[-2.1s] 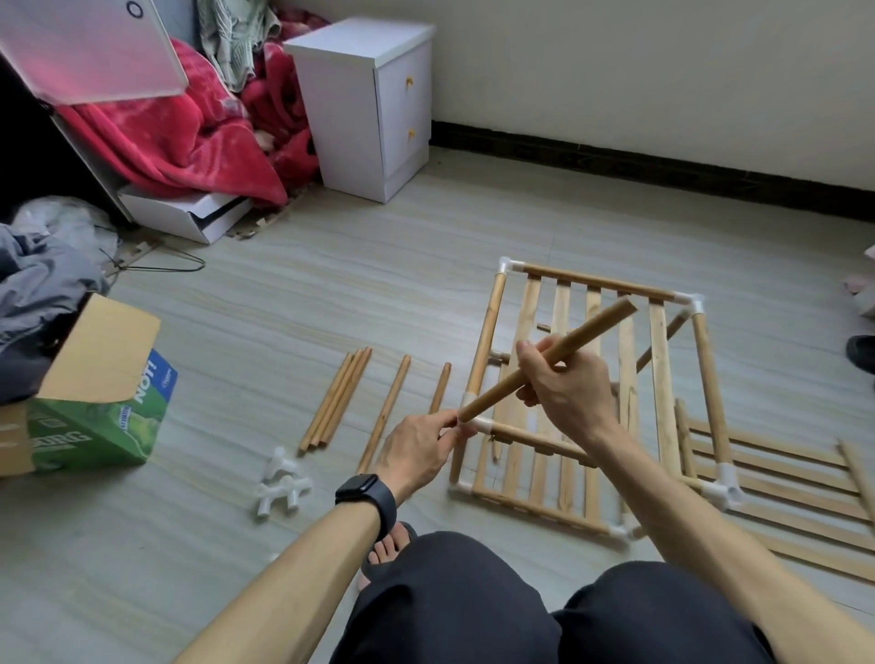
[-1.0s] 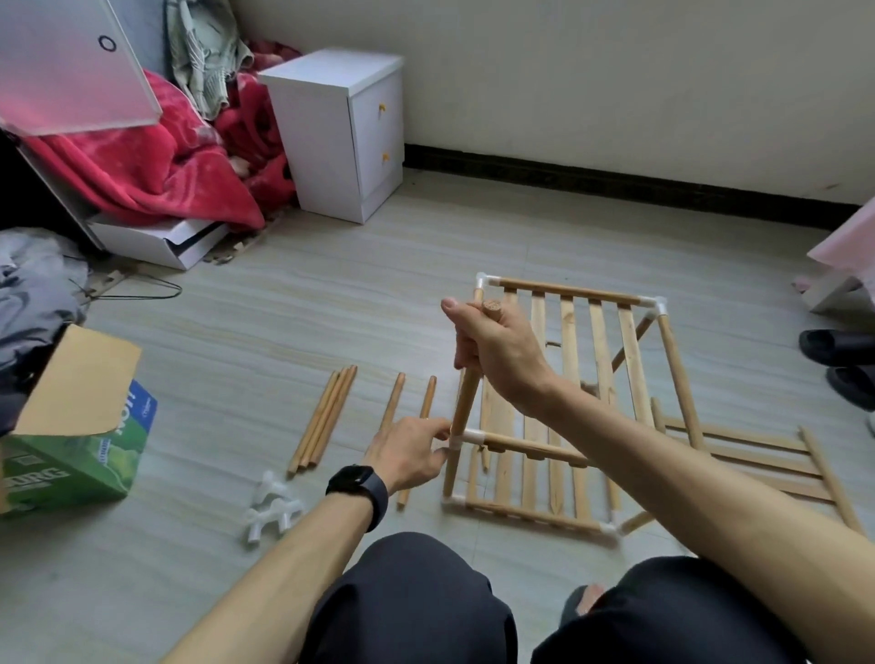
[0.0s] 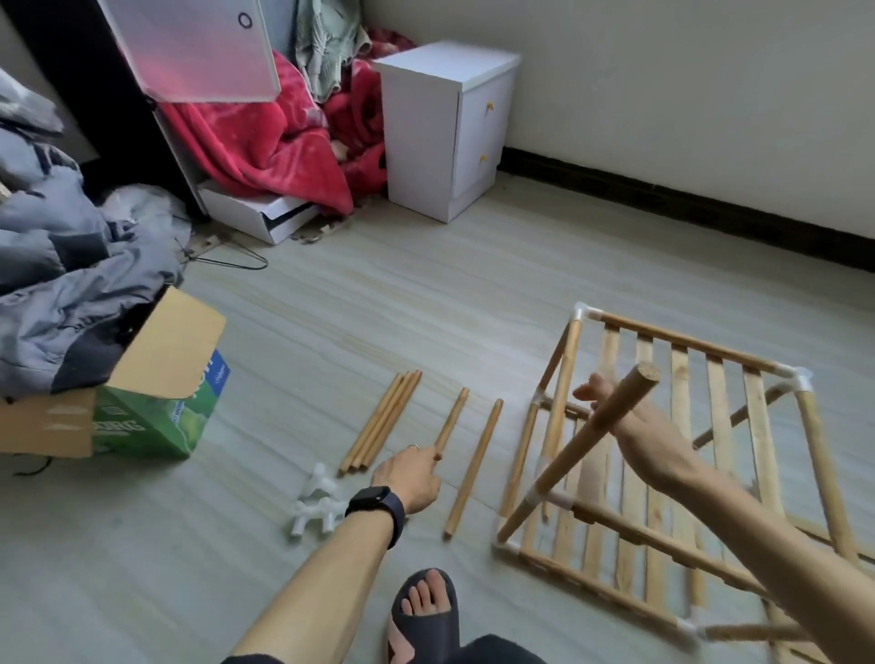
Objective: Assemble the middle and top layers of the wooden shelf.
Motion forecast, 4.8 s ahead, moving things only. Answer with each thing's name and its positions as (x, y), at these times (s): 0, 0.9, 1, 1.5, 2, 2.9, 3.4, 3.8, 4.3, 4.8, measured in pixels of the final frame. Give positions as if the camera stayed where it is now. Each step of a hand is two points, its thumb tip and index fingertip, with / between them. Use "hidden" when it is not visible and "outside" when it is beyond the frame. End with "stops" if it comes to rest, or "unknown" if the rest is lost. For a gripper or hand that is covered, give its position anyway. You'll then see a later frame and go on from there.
slatted wooden shelf frame: (663, 472) (656, 435) (660, 450) (674, 492) (676, 492) (666, 501) (675, 515) (674, 520) (696, 493) (675, 472)
wooden rod: (392, 420) (428, 385) (467, 349) (657, 329) (741, 285) (582, 260) (597, 271) (623, 280) (658, 252) (658, 252)
wooden rod: (381, 420) (381, 420) (381, 420) (381, 420) (381, 420) (381, 420) (381, 420) (381, 420) (381, 420) (392, 402)
left hand: (438, 472)/(440, 451) (425, 430)/(423, 430) (453, 405)/(450, 396) (577, 383)/(582, 363) (581, 364)/(571, 377) (566, 373)/(561, 393) (571, 383)/(567, 399) (584, 422)/(581, 433) (600, 425)/(600, 433) (398, 440)/(384, 427)
right hand: (597, 371)/(570, 399) (517, 385)/(534, 427) (518, 395)/(542, 440) (701, 274)/(680, 284) (754, 219)/(776, 253) (554, 233)/(568, 250) (578, 241)/(577, 262) (613, 244)/(620, 255) (575, 405)/(610, 348) (579, 392)/(612, 339)

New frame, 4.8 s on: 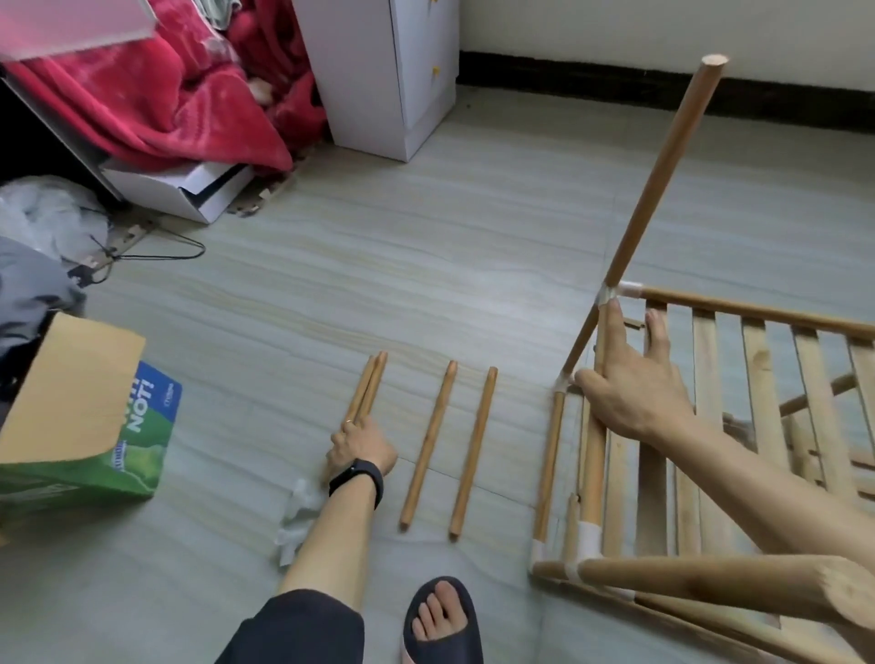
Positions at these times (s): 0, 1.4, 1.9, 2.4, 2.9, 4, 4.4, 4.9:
slatted wooden shelf frame: (718, 459) outside (825, 522) (805, 485) (808, 488) (795, 509) (755, 483) (722, 419)
wooden rod: (370, 394) outside outside outside outside outside stops
wooden rod: (358, 394) (358, 394) (358, 394) (358, 394) (358, 394) (358, 394) (404, 418) (404, 423)
left hand: (381, 441)/(364, 426) outside outside/(851, 398) (872, 460)/(857, 390) (874, 471)/(859, 400) (620, 251)/(581, 247) (409, 475)/(400, 469) (403, 482)/(394, 475)
right hand: (585, 367)/(620, 293) outside outside outside outside (656, 431)/(678, 384) (568, 439)/(575, 373) (542, 379)/(542, 343)

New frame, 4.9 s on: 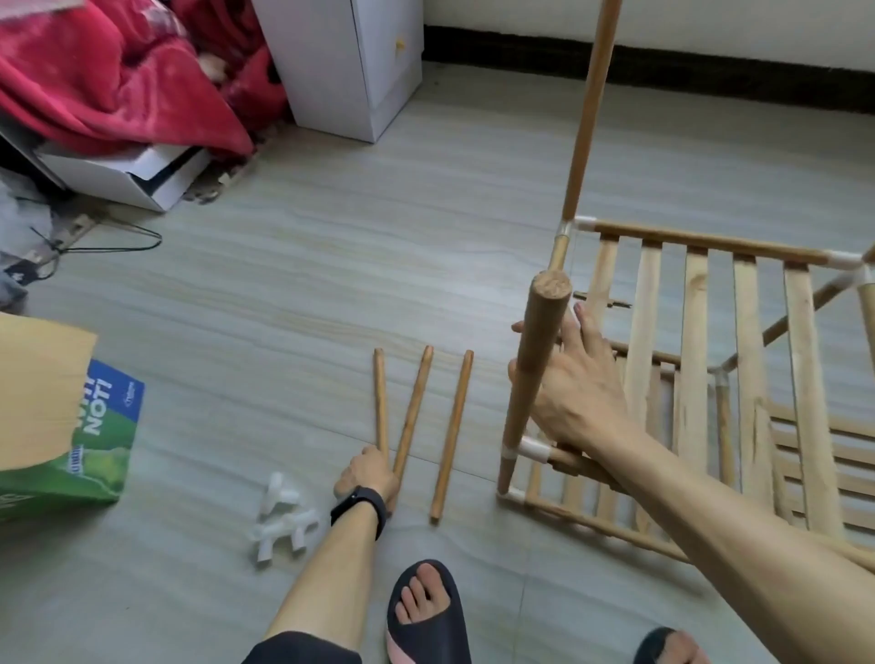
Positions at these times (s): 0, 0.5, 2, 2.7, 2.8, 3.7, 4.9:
slatted wooden shelf frame: (690, 390) (665, 385) (732, 381) (733, 368) (732, 367) (791, 432) (709, 363)
wooden rod: (381, 411) (356, 334) (471, 351) (509, 323) (515, 324) (743, 369) (622, 357)
left hand: (382, 470)/(373, 464) (370, 395)/(374, 402) (615, 469)/(596, 455) (601, 452)/(580, 446) (601, 454)/(579, 448) (692, 375)/(682, 339) (564, 464)/(551, 463)
right hand: (515, 359)/(515, 322) (532, 275)/(561, 243) (638, 414)/(644, 398) (638, 404)/(649, 393) (639, 405)/(649, 394) (726, 355)/(741, 386) (577, 368)/(607, 418)

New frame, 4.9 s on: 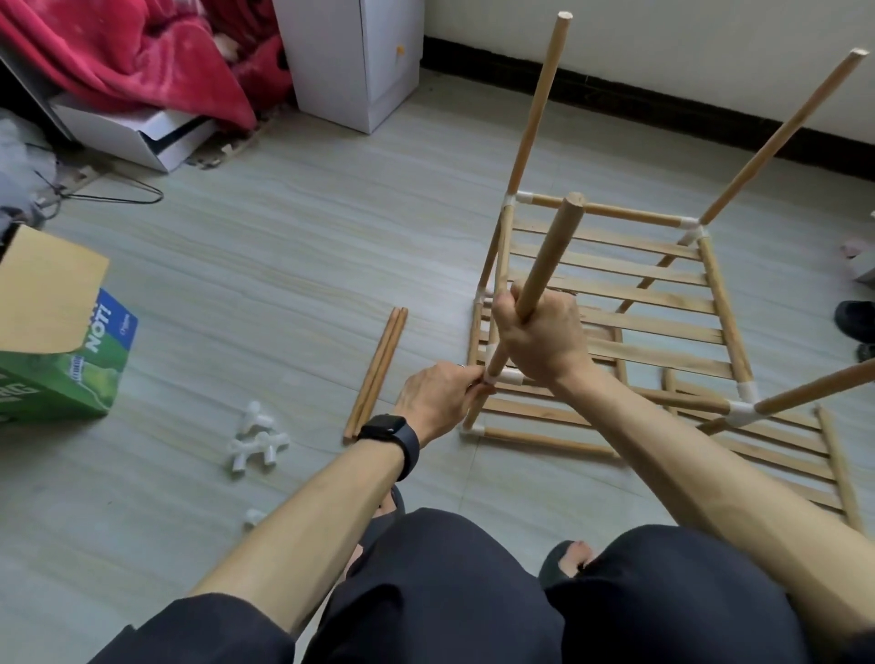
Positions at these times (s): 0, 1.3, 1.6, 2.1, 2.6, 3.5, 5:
slatted wooden shelf frame: (608, 315) (605, 304) (611, 304) (594, 289) (583, 290) (578, 294) (607, 312)
wooden rod: (533, 288) (491, 249) (497, 255) (480, 240) stops
long wooden rod: (370, 374) (370, 374) (374, 366) (379, 356) (376, 366) (369, 379) (369, 379)
long wooden rod: (381, 374) (381, 374) (385, 367) (389, 357) (389, 371) (376, 398) (376, 398)
white plastic corner connector: (243, 453) (243, 453) (243, 453) (243, 453) (243, 453) (249, 464) (493, 39)
left hand: (491, 377)/(483, 382) (510, 254)/(507, 291) (521, 248)/(511, 293) (384, 396)/(368, 393) (370, 426)/(365, 429) (287, 456)/(290, 445) (451, 3)/(487, 102)
right hand: (499, 290)/(517, 327) (525, 339)/(550, 377) (504, 365)/(521, 314) (488, 353)/(512, 304) (489, 353)/(514, 306) (498, 351)/(515, 303) (507, 10)/(482, 56)

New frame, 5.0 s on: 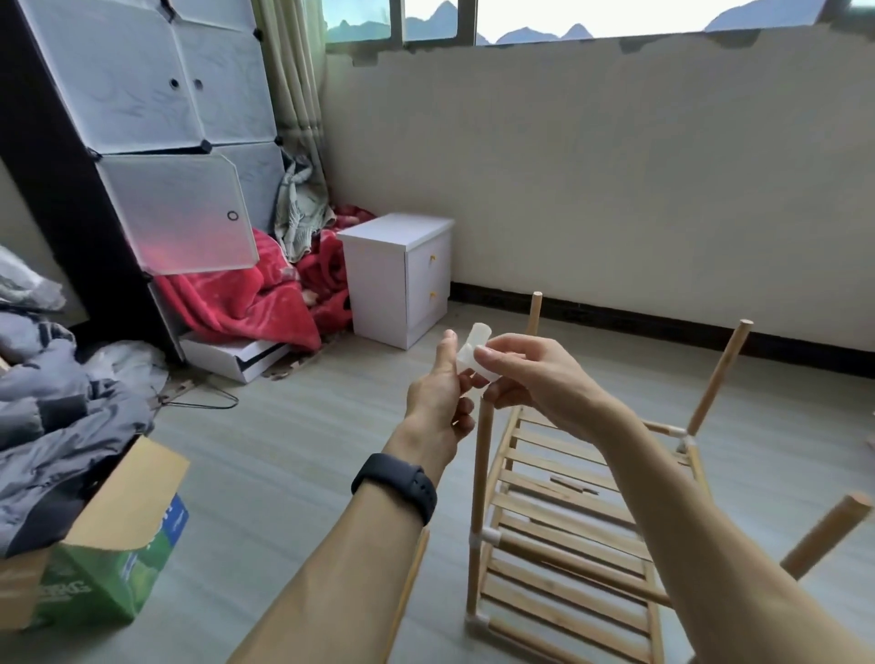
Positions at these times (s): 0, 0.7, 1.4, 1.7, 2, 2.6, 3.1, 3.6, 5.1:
slatted wooden shelf frame: (574, 520) (574, 520) (574, 520) (574, 520) (574, 520) (576, 515) (556, 511) (570, 520) (619, 528)
white plastic corner connector: (474, 350) (486, 369) (506, 391) (506, 394) (501, 389) stops
white plastic corner connector: outside outside outside outside outside outside outside (421, 522) (862, 475)
left hand: (451, 329)/(478, 372) (467, 339)/(489, 356) (498, 370)/(510, 378) (500, 380)/(498, 376) (484, 376)/(495, 385) (294, 640)/(287, 630) outside (424, 506)/(426, 522) outside/(874, 445)
right hand: (477, 348)/(470, 356) (494, 349)/(499, 362) (503, 366)/(511, 369) (502, 367)/(500, 373) (519, 359)/(508, 377) (466, 554)/(492, 500) (472, 578)/(491, 524) (490, 540)/(503, 516) outside

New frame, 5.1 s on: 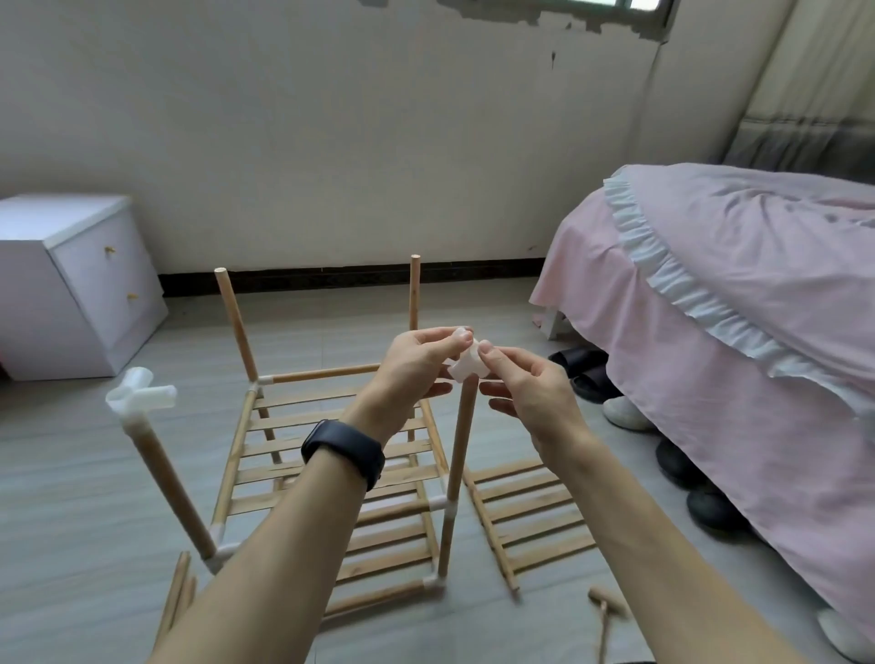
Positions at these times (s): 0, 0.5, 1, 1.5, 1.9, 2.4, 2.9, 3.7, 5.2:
slatted wooden shelf frame: (342, 472) (342, 472) (342, 472) (342, 472) (342, 472) (324, 481) (303, 481) (301, 447) (303, 498)
white plastic corner connector: outside outside outside outside outside outside outside outside (292, 374)
left hand: (473, 330)/(475, 333) (475, 327)/(483, 338) (454, 346)/(471, 357) (442, 351)/(468, 367) (434, 382)/(450, 393) outside outside outside (273, 375)/(302, 399)
right hand: (486, 340)/(474, 348) (482, 347)/(469, 364) (480, 353)/(464, 371) (473, 357)/(459, 379) (496, 360)/(484, 367) (244, 543)/(277, 491) (187, 541)/(205, 562) (322, 520)/(330, 521) (312, 381)/(292, 354)

